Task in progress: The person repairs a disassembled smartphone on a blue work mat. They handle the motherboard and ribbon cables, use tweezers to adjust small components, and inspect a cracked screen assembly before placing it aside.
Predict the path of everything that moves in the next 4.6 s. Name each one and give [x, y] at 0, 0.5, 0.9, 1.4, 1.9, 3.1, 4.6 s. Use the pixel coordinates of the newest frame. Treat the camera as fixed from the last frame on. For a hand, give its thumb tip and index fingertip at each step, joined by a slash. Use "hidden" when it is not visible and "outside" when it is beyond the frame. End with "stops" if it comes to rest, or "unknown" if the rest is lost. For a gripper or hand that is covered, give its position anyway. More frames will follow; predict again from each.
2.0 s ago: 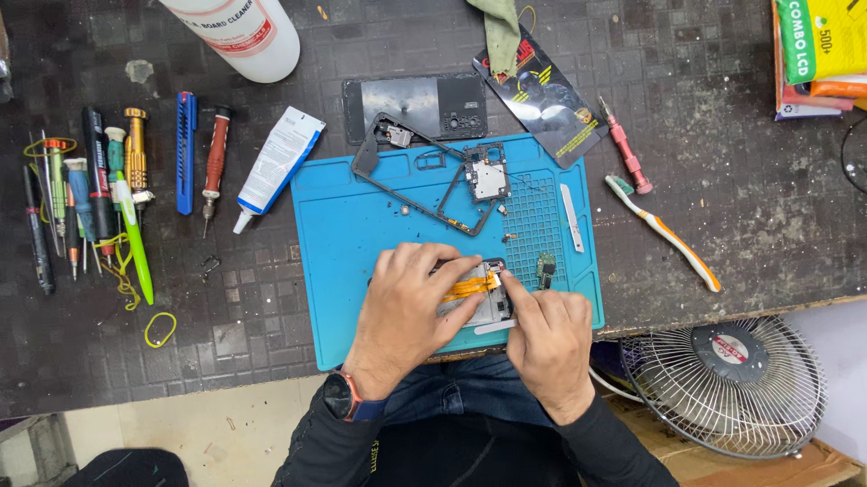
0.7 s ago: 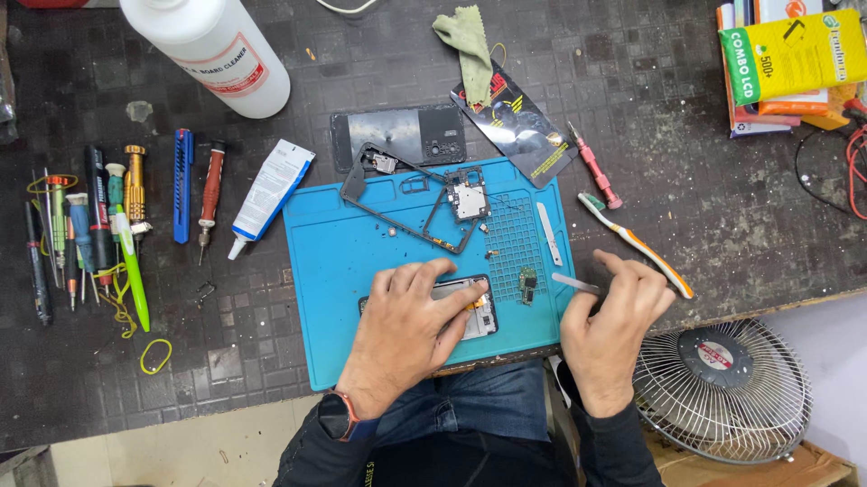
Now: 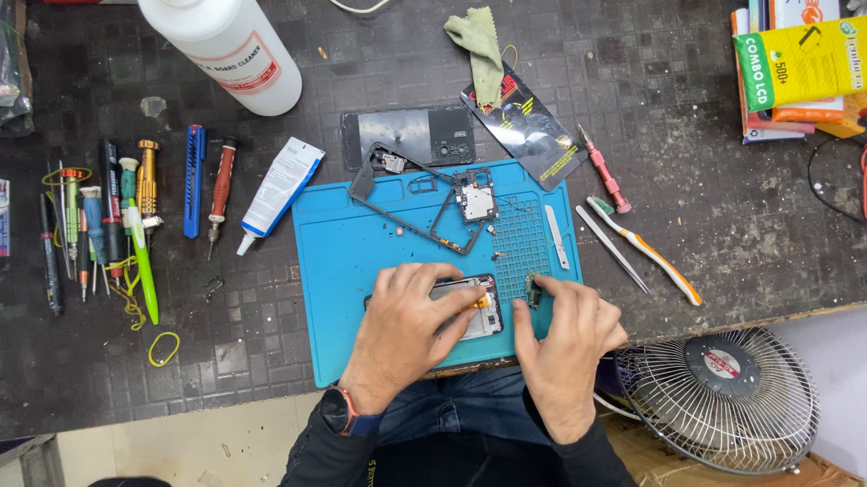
small green circuit board: [534, 288] [541, 287] [524, 293] [499, 303] [497, 301] [490, 293] [491, 291]
left hand: [469, 314]/[480, 289] [468, 315]/[463, 300] [470, 317]/[462, 301] [471, 318]/[473, 294] [470, 313]/[467, 298] [467, 312]/[480, 287] [468, 315]/[482, 284]
right hand: [516, 304]/[540, 280] [540, 302]/[550, 273] [524, 298]/[534, 273] [503, 308]/[503, 284] [502, 302]/[500, 280] [492, 317]/[504, 295] [469, 374]/[506, 316]

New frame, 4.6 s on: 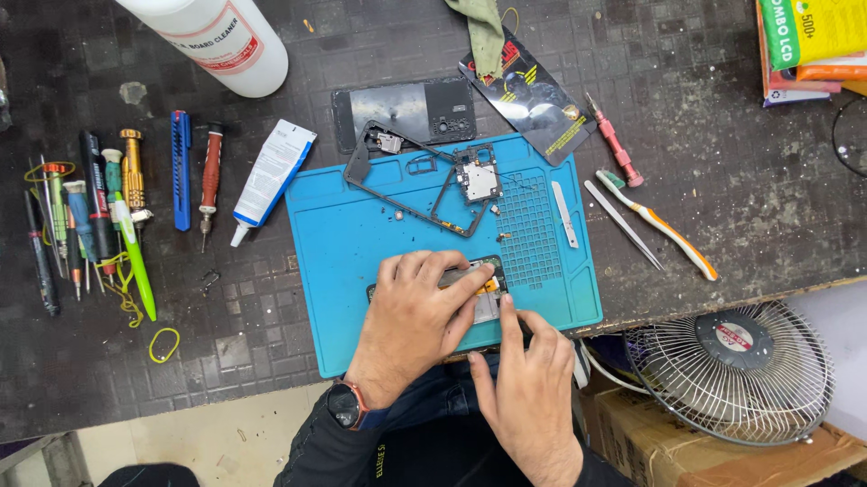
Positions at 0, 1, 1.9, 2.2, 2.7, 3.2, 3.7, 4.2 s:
tiny metal phone component: [504, 235] [504, 235] [504, 235] [504, 235] [504, 235] [504, 235] [506, 243] [511, 293]
left hand: [472, 300]/[486, 268] [471, 300]/[491, 267] [473, 304]/[477, 266] [472, 303]/[476, 267] [472, 307]/[472, 272] [438, 298]/[435, 294] [457, 299]/[459, 277] [476, 307]/[495, 275]
right hand: [474, 359]/[511, 299] [473, 353]/[499, 297] [481, 349]/[525, 291] [483, 343]/[505, 288] [482, 343]/[515, 286] [527, 280]/[533, 248] [513, 249]/[519, 240] [520, 300]/[522, 288]

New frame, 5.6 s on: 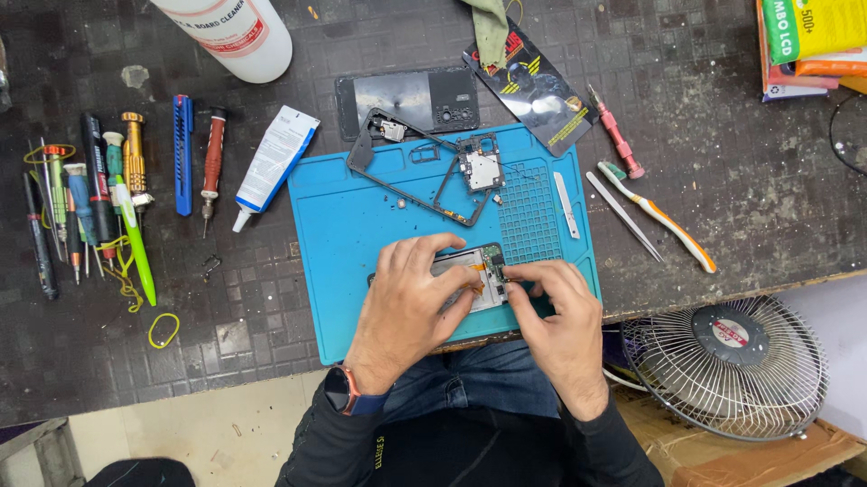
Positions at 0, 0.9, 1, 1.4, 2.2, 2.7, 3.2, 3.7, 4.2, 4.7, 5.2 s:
left hand: [468, 296]/[469, 281] [468, 296]/[469, 278] [468, 295]/[469, 277] [470, 294]/[468, 277] [469, 294]/[467, 279] [468, 295]/[467, 280] [466, 294]/[466, 280] [467, 293]/[464, 280] [469, 292]/[468, 277] [469, 292]/[477, 266] [471, 294]/[477, 259]
right hand: [511, 288]/[510, 269] [502, 281]/[501, 264] [500, 280]/[498, 263] [495, 281]/[492, 263] [502, 294]/[500, 276] [504, 299]/[492, 273] [511, 300]/[503, 281] [508, 295]/[492, 263] [506, 299]/[494, 265] [500, 310]/[495, 272] [502, 312]/[486, 272]

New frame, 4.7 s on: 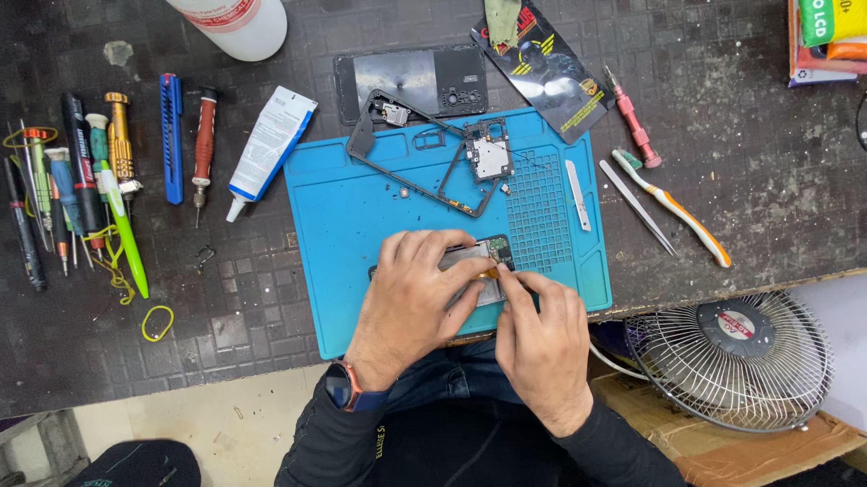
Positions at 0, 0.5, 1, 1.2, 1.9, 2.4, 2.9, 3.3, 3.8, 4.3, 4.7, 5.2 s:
left hand: [478, 286]/[487, 260] [479, 288]/[488, 252] [480, 289]/[489, 254] [480, 284]/[497, 245] [481, 288]/[477, 265] [480, 288]/[490, 255] [480, 289]/[482, 255] stops
right hand: [509, 304]/[505, 266] [510, 305]/[496, 264] [505, 312]/[503, 267] [509, 311]/[503, 268] [515, 304]/[512, 266] [511, 309]/[499, 263] [527, 305]/[513, 261] [521, 305]/[502, 261] [516, 306]/[501, 258] [525, 300]/[507, 262] [518, 303]/[503, 260] [513, 304]/[498, 262]

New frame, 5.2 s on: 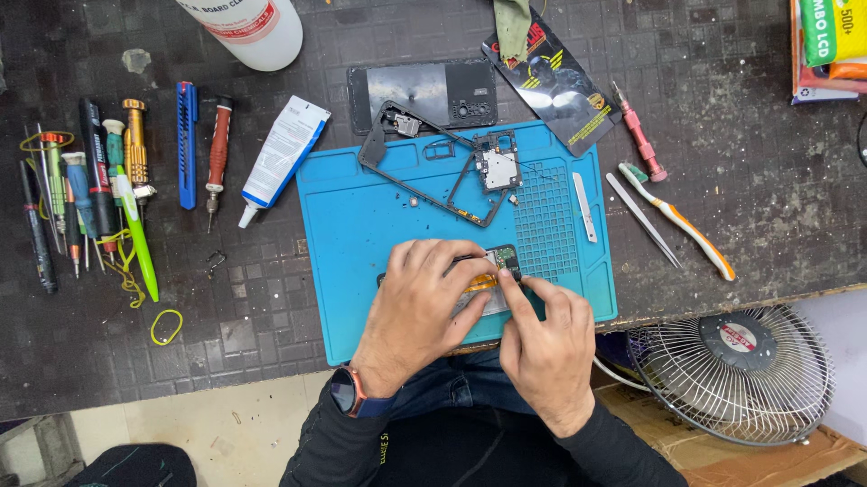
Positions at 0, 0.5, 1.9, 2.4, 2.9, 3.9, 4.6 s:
open smartphone body with orange ribbon cables: [451, 285] [451, 285] [451, 285] [452, 289] [457, 300] [434, 327] [465, 376]
small green circuit board: [507, 260] [507, 260] [507, 260] [507, 260] [517, 281] [495, 321] [515, 431]
left hand: [487, 298]/[486, 266] [486, 298]/[486, 265] [497, 318]/[483, 263] [496, 322]/[481, 242] [494, 339]/[493, 273] [473, 338]/[475, 329] [496, 406]/[484, 409]
right hand: [519, 313]/[505, 271] [527, 312]/[512, 270] [525, 308]/[507, 271] [524, 312]/[527, 272] [520, 326]/[525, 275] [490, 353]/[503, 314] [491, 419]/[522, 398]

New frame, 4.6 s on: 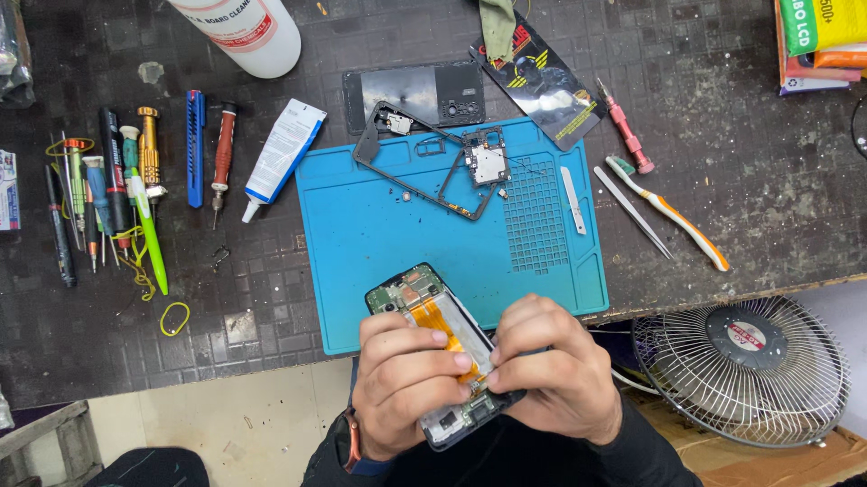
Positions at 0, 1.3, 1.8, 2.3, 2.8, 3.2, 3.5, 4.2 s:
open smartphone body with orange ribbon cables: [443, 354] [460, 364] [463, 364] [461, 362] [430, 331] [443, 297] [446, 285] [443, 275]
small green circuit board: [489, 405] [501, 415] [501, 419] [500, 415] [504, 336] [505, 285] [507, 273] [501, 254]
left hand: [475, 385]/[460, 384] [495, 394]/[470, 388] [500, 399]/[478, 390] [498, 395]/[476, 390] [478, 349]/[482, 345] [475, 325]/[487, 310] [480, 323]/[459, 263] [475, 313]/[460, 243]
right hand: [469, 396]/[494, 372] [481, 391]/[501, 377] [494, 393]/[502, 383] [482, 388]/[503, 380] [508, 343]/[498, 338] [512, 294]/[503, 287] [522, 272]/[510, 262] [525, 285]/[517, 259]

